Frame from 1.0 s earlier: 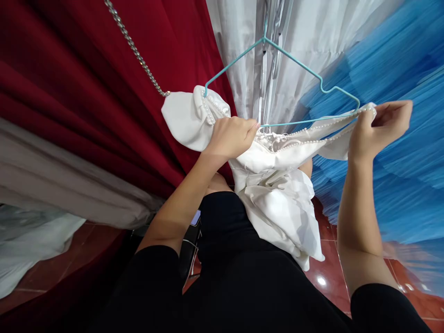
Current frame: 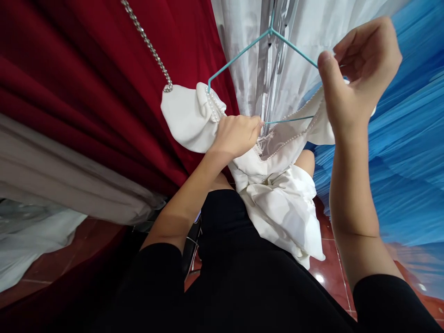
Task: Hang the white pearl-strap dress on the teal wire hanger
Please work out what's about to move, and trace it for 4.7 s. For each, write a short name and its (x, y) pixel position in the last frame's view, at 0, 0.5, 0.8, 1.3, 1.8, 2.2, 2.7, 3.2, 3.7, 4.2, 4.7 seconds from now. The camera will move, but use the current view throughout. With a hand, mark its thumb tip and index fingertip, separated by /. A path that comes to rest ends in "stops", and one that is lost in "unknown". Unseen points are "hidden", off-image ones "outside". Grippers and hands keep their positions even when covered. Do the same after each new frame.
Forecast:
white pearl-strap dress: (271, 183) (268, 184) (267, 183) (270, 185) (274, 186) (274, 186) (277, 190) (273, 192) (265, 187) (272, 188) (269, 184)
left hand: (260, 122)/(254, 131) (252, 121)/(258, 110) (192, 89)/(193, 67) (200, 130)/(199, 128) (244, 122)/(249, 123) (242, 126)/(245, 127) (244, 130)/(252, 127) (233, 132)/(245, 123) (158, 99)/(142, 115) (226, 77)/(228, 73) (256, 122)/(257, 131)
right hand: (326, 55)/(341, 63) (264, 110)/(273, 129) (257, 114)/(271, 132) (249, 114)/(267, 131) (264, 117)/(269, 128) (347, 88)/(332, 76) (310, 145)/(306, 141) (276, 117)/(284, 129) (287, 116)/(296, 126) (285, 121)/(293, 131) (348, 120)/(354, 112)

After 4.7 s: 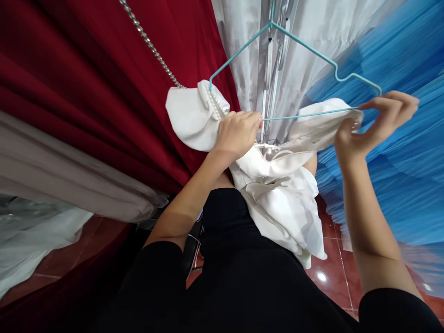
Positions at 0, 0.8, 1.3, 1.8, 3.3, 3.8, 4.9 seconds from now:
white pearl-strap dress: (271, 183) (271, 182) (270, 183) (269, 183) (276, 185) (280, 188) (262, 187)
teal wire hanger: (272, 74) (270, 76) (269, 77) (267, 77) (260, 77) (271, 77) (271, 76)
left hand: (257, 121)/(258, 130) (257, 123)/(255, 130) (253, 122)/(253, 127) (208, 92)/(204, 62) (242, 122)/(248, 125) (249, 124)/(259, 123) (163, 107)/(143, 109)
right hand: (351, 117)/(357, 109) (366, 87)/(378, 70) (273, 107)/(276, 110) (267, 112)/(276, 129) (343, 77)/(331, 75) (302, 122)/(297, 129) (289, 117)/(302, 124)

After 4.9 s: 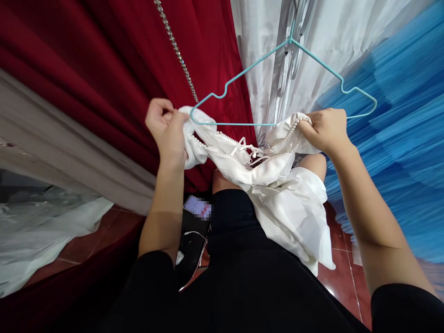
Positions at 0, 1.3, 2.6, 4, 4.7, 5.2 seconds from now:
white pearl-strap dress: (272, 189) (280, 181) (278, 185) (287, 190) stops
teal wire hanger: (286, 85) (283, 86) (283, 84) (282, 88) (282, 87) (274, 85)
left hand: (187, 111)/(171, 112) (277, 126)/(268, 137) (266, 121)/(273, 112) (272, 127)/(266, 134) (269, 128)/(260, 139) (264, 128)/(257, 136)
right hand: (301, 122)/(313, 130) (403, 100)/(415, 90) (279, 114)/(283, 132) (281, 122)/(283, 135) (365, 96)/(350, 80) (350, 140)/(338, 137)

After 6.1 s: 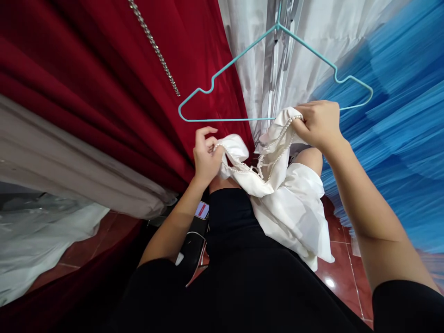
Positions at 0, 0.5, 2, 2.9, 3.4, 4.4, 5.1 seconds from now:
white pearl-strap dress: (279, 192) (271, 187) (273, 183) (273, 180) (280, 186) (283, 184) (281, 189)
teal wire hanger: (276, 76) (276, 77) (273, 80) (273, 78) (266, 79) (273, 80) (272, 76)
left hand: (220, 147)/(216, 135) (188, 68)/(180, 62) (260, 126)/(261, 130) (174, 86)/(177, 83) (246, 150)/(252, 148) (251, 126)/(247, 135) (254, 129)/(250, 135)
right hand: (292, 122)/(302, 125) (290, 124)/(304, 126) (326, 79)/(319, 63) (262, 115)/(278, 133) (254, 112)/(269, 133) (388, 86)/(373, 82) (284, 102)/(283, 114)

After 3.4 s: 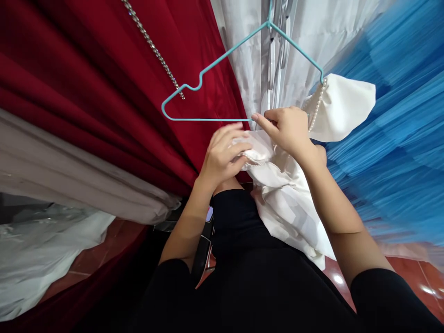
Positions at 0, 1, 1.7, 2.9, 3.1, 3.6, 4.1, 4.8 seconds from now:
white pearl-strap dress: (283, 185) (286, 182) (284, 187) (279, 185) (281, 184) (278, 178) (277, 180) (272, 180)
teal wire hanger: (264, 76) (271, 76) stops
left hand: (247, 150)/(252, 147) (251, 124)/(247, 134) (253, 128)/(250, 134) (255, 103)/(257, 90) (271, 121)/(267, 127) (268, 122)/(261, 136) (272, 121)/(264, 132) (194, 93)/(192, 70)
right hand: (253, 111)/(270, 131) (392, 75)/(376, 72) (284, 98)/(283, 111) (286, 112)/(299, 122) (290, 118)/(293, 124) (403, 83)/(422, 75) (324, 61)/(319, 40) (263, 110)/(274, 129)

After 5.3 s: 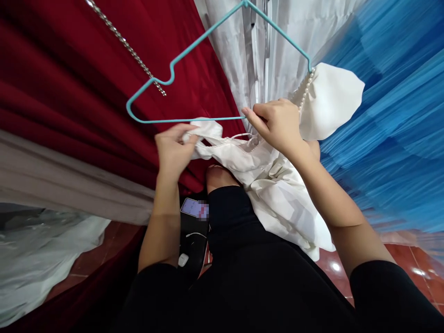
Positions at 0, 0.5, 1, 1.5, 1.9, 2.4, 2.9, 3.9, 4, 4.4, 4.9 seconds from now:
white pearl-strap dress: (275, 178) (278, 178) (278, 177) (276, 180) (275, 187) (277, 188) (265, 181) (272, 175) (272, 176) stops
teal wire hanger: (243, 65) (256, 64) (251, 67) (258, 65) (247, 67) (256, 66) (257, 67) (254, 69) (255, 67) stops
left hand: (197, 133)/(199, 130) (241, 113)/(240, 124) (237, 117)/(233, 130) (243, 118)/(239, 130) (236, 119)/(234, 126) (214, 157)/(214, 153) (135, 74)/(129, 70) (251, 118)/(249, 132) (251, 118)/(250, 131) (251, 117)/(249, 128) (257, 116)/(253, 123)
right hand: (243, 107)/(261, 126) (256, 113)/(264, 127) (349, 65)/(327, 51) (318, 129)/(309, 131) (271, 104)/(276, 118) (281, 106)/(289, 120) (283, 106)/(278, 118) (394, 76)/(402, 54) (387, 57)/(387, 39) (353, 75)/(350, 67) (257, 96)/(259, 92)

